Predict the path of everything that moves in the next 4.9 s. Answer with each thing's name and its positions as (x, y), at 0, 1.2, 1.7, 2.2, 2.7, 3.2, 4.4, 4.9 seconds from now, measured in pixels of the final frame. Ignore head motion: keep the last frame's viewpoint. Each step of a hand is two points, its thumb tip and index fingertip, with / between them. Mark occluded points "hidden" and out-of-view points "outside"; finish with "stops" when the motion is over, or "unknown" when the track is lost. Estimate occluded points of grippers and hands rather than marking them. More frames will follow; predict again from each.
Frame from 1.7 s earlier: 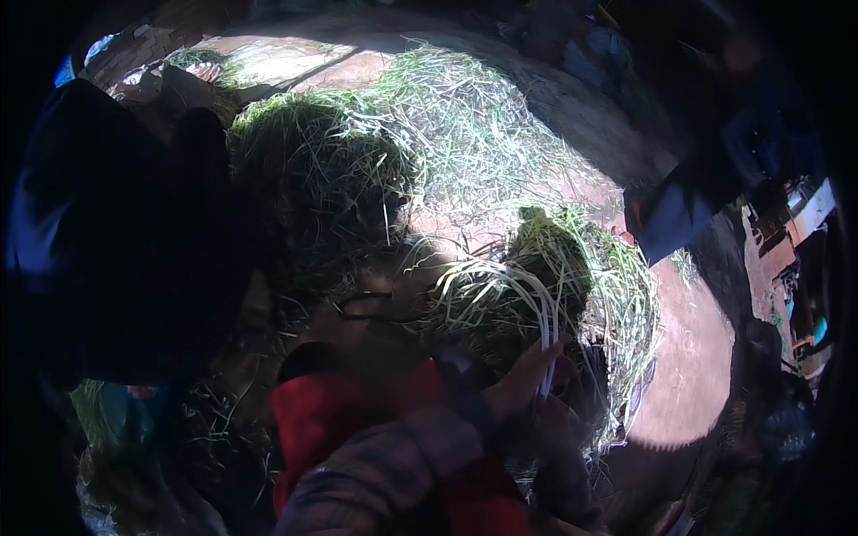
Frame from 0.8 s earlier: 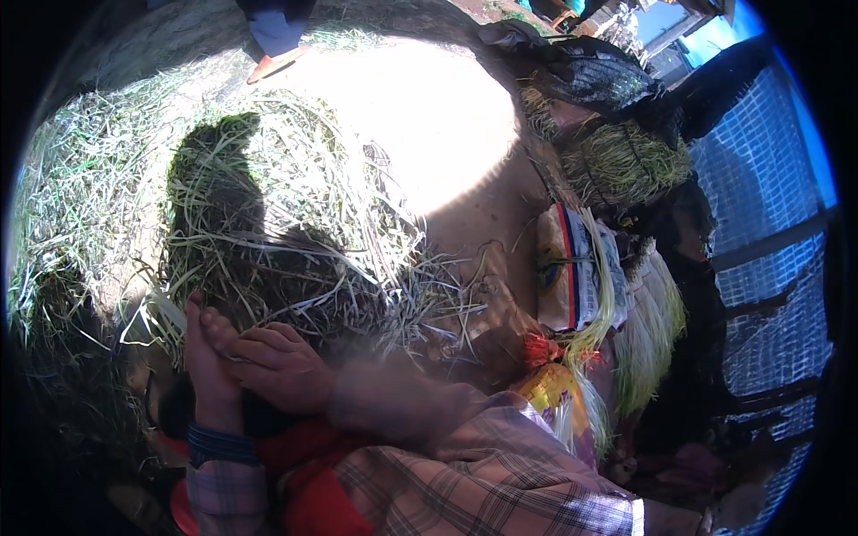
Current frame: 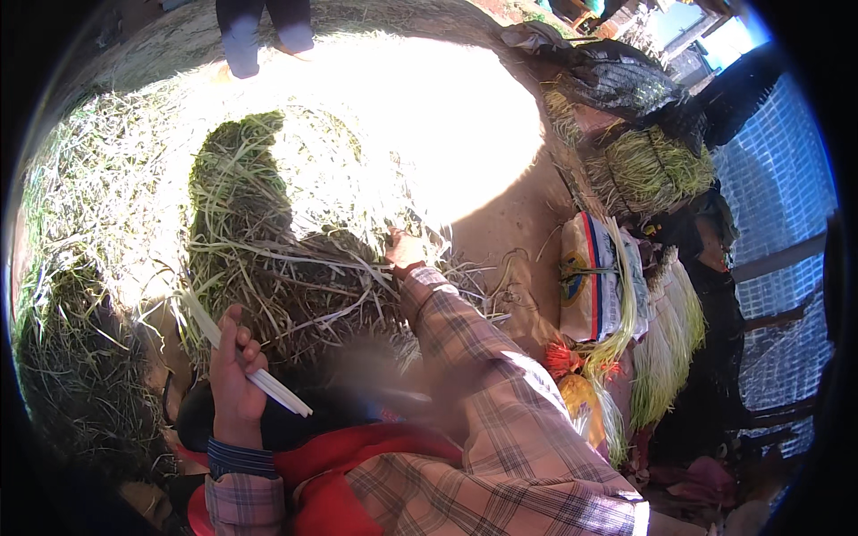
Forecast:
bunch of peeled white chive stalks: (231, 352) (198, 357) (106, 423) (104, 396) (126, 435) (120, 475) (297, 445) (261, 368)
single chive stalk with brown sheath: hidden (196, 312) (92, 378) (108, 362) (132, 411) (130, 448) (303, 409) (263, 341)
left hand: (222, 320)/(235, 309) (168, 309)/(174, 306) (55, 378)/(62, 355) (86, 369)/(89, 349) (102, 407)/(102, 392) (80, 452)/(80, 445) (290, 420)/(282, 385) (253, 338)/(250, 321)
right hand: (383, 247)/(388, 228) (317, 332)/(306, 307) (198, 383)/(197, 393) (256, 397)/(258, 412) (287, 391)/(291, 416) (452, 480)/(429, 502) (327, 418)/(321, 391) (334, 330)/(334, 328)

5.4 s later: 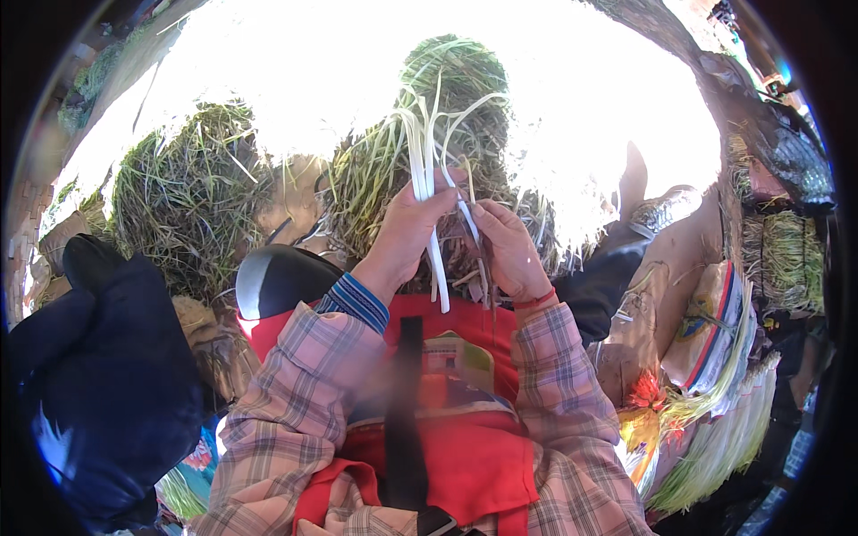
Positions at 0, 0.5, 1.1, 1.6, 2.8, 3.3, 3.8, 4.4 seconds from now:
bunch of peeled white chive stalks: (426, 201) (372, 209) (406, 234) (397, 246) (388, 222) (425, 251) (411, 295) (386, 241)
single chive stalk with brown sheath: (453, 188) (390, 183) (433, 206) (418, 237) (412, 215) (439, 267) hidden hidden
left hand: (455, 192)/(460, 176) (366, 172)/(364, 162) (428, 216)/(434, 200) (396, 207)/(398, 207) (398, 192)/(412, 186) (437, 237)/(450, 222) (432, 310)/(448, 316) (396, 215)/(411, 212)
right hand: (475, 206)/(459, 213) (615, 287)/(608, 291) (450, 245)/(449, 243) (498, 296)/(493, 303) (446, 289)/(432, 278) (462, 318)/(460, 311) outside (524, 169)/(522, 160)

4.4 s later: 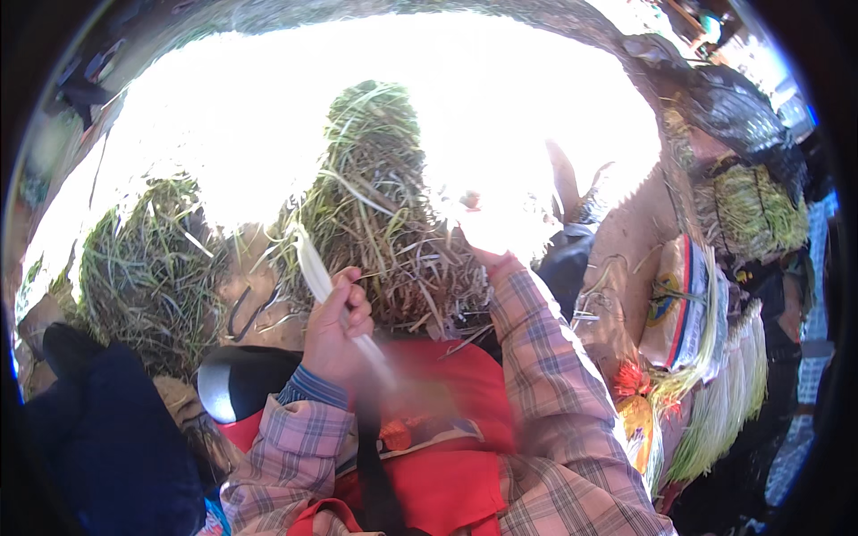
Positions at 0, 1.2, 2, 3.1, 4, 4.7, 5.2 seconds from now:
bunch of peeled white chive stalks: (335, 306) (377, 302) (343, 301) (355, 306) (329, 306) (365, 358) (340, 333)
single pale green chive stalk: hidden (401, 290) (371, 292) (367, 287) (348, 290) hidden hidden
left hand: (339, 280)/(353, 274) (400, 300)/(399, 295) (348, 278)/(353, 267) (364, 288)/(369, 282) (336, 282)/(331, 254) (377, 354)/(385, 333) (349, 311)/(361, 302)
right hand: (456, 205)/(454, 197) (443, 309)/(436, 309) (393, 314)/(394, 296) (464, 321)/(466, 316) (402, 330)/(396, 312) (517, 226)/(516, 217) (517, 189)/(523, 179)

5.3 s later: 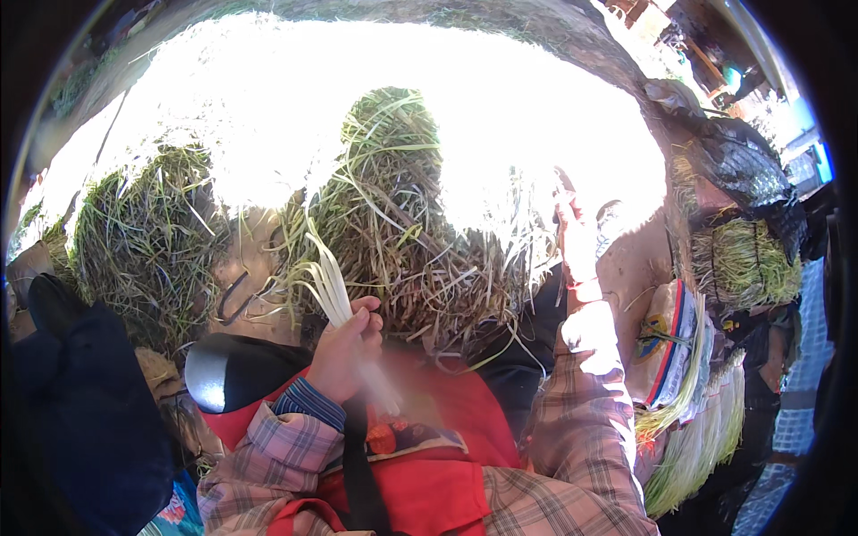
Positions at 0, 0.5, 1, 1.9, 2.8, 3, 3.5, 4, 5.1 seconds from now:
bunch of peeled white chive stalks: (343, 322) (374, 301) (360, 306) (357, 310) (317, 301) (291, 303) (315, 307) (314, 308) (332, 321)
single pale green chive stalk: hidden (413, 282) (394, 287) (379, 295) (353, 279) (324, 266) (344, 288) (342, 299) (363, 323)
left hand: (362, 309)/(374, 302) (401, 295)/(405, 289) (388, 298)/(390, 290) (378, 298)/(383, 293) (332, 280)/(333, 277) (287, 272)/(292, 270) (321, 280)/(322, 279) (327, 281)/(328, 270) (341, 296)/(333, 287)
right hand: (561, 204)/(556, 197) (440, 357)/(439, 339) (421, 327)/(424, 317) (450, 295)/(447, 294) (511, 292)/(512, 289) (596, 284)/(595, 289) (408, 309)/(408, 298) (483, 290)/(470, 282) (416, 333)/(422, 329)

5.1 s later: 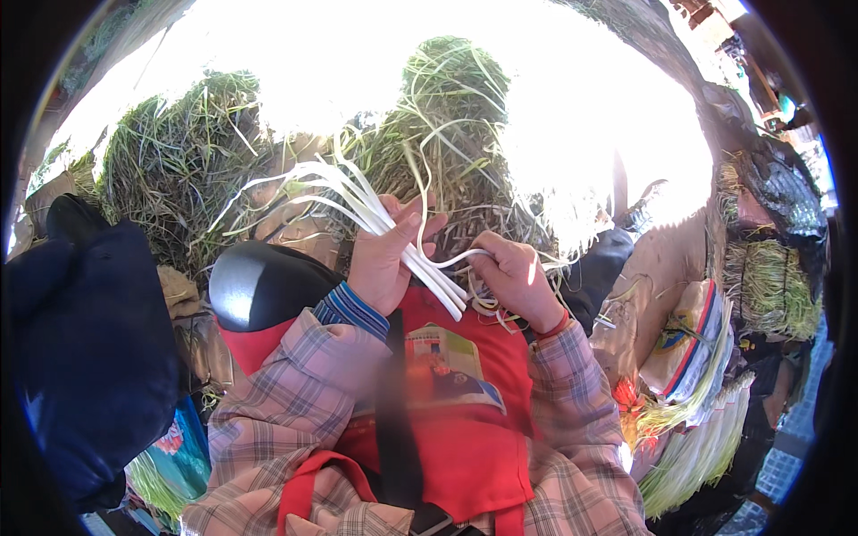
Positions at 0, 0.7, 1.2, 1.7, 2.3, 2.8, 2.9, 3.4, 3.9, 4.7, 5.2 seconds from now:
bunch of peeled white chive stalks: (389, 234) (338, 211) (356, 219) (348, 214) (409, 198) (348, 196) (355, 198) (371, 207) (342, 207) (343, 208) (330, 202)
single pale green chive stalk: (421, 241) (391, 191) (401, 204) hidden hidden hidden hidden hidden hidden hidden hidden
single pale green chive stalk: hidden hidden hidden hidden (484, 140) (389, 177) (394, 176) (399, 181) (366, 183) (394, 187) (389, 193)
left hand: (404, 208)/(396, 198) (339, 177)/(339, 183) (371, 189)/(363, 186) (363, 187)/(368, 174) (449, 194)/(433, 195) (355, 158)/(346, 153) (362, 160)/(355, 152) (394, 181)/(402, 173) (349, 171)/(350, 162) (346, 175)/(334, 167) (330, 169)/(323, 156)
right hand: (473, 261)/(480, 259) (577, 272)/(572, 279) (483, 266)/(490, 241) (544, 184)/(546, 171) (520, 197)/(523, 189) (547, 299)/(550, 287) (553, 304)/(553, 292) (437, 201)/(440, 193) (590, 222)/(588, 217) (636, 281)/(635, 284) (493, 250)/(497, 231)

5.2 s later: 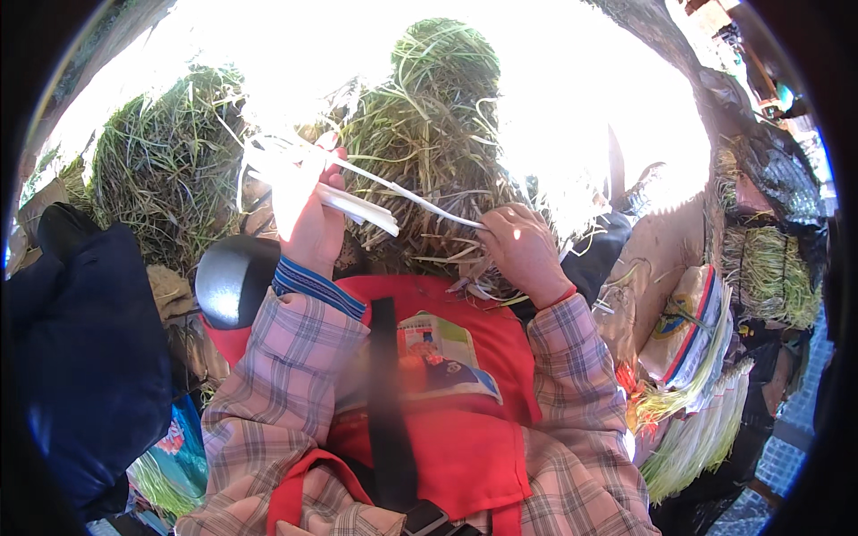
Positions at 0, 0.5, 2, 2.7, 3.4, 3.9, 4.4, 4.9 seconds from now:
bunch of peeled white chive stalks: (315, 192) (377, 218) (362, 211) (295, 187) (326, 192) (360, 206) (372, 208) (406, 228)
single pale green chive stalk: (375, 180) (412, 211) (405, 202) (353, 163) (365, 177) (401, 194) (413, 208) hidden
left hand: (314, 158)/(306, 145) (388, 191)/(383, 183) (387, 190)/(371, 184) (273, 167)/(268, 154) (319, 153)/(322, 146) (379, 181)/(364, 179) (389, 184)/(374, 179) (421, 203)/(423, 190)
right hand: (486, 236)/(489, 217) (485, 260)/(479, 254) (613, 223)/(610, 235) (612, 244)/(611, 244) (443, 242)/(446, 234) (596, 254)/(587, 251) (490, 254)/(493, 231) (447, 266)/(454, 267)

